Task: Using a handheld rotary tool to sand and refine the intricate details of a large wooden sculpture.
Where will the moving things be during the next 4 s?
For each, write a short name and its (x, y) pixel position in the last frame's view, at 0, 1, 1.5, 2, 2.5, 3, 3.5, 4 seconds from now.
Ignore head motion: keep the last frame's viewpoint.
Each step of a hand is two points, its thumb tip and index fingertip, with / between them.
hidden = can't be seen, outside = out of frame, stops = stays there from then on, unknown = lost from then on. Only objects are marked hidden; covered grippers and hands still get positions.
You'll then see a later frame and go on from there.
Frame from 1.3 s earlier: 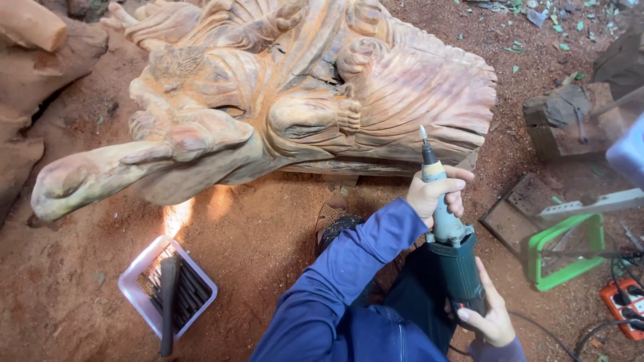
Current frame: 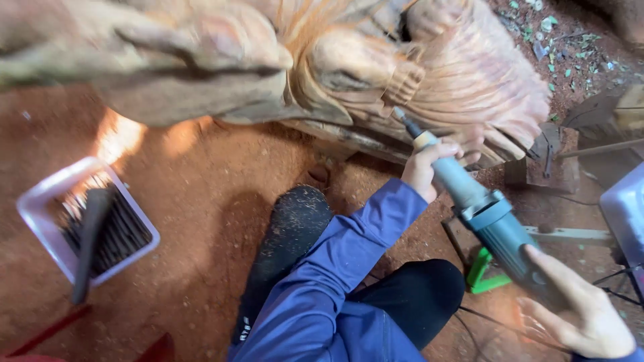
gray-green handheld rotary grinder: (481, 209) (475, 192) (474, 193) (476, 194) (474, 197) (472, 202) stops
left hand: (456, 151)/(458, 155) (441, 132)/(436, 141) (445, 136)/(437, 144) (443, 136)/(436, 143) (444, 139)/(438, 145) (446, 143)/(440, 150) (443, 148)/(439, 155) (449, 146)/(450, 151)
right hand: (528, 307)/(531, 251) (523, 289)/(529, 230) (514, 292)/(526, 234) (523, 294)/(530, 234) (516, 296)/(530, 241) (506, 295)/(521, 242) (513, 298)/(523, 244) (508, 301)/(522, 247)

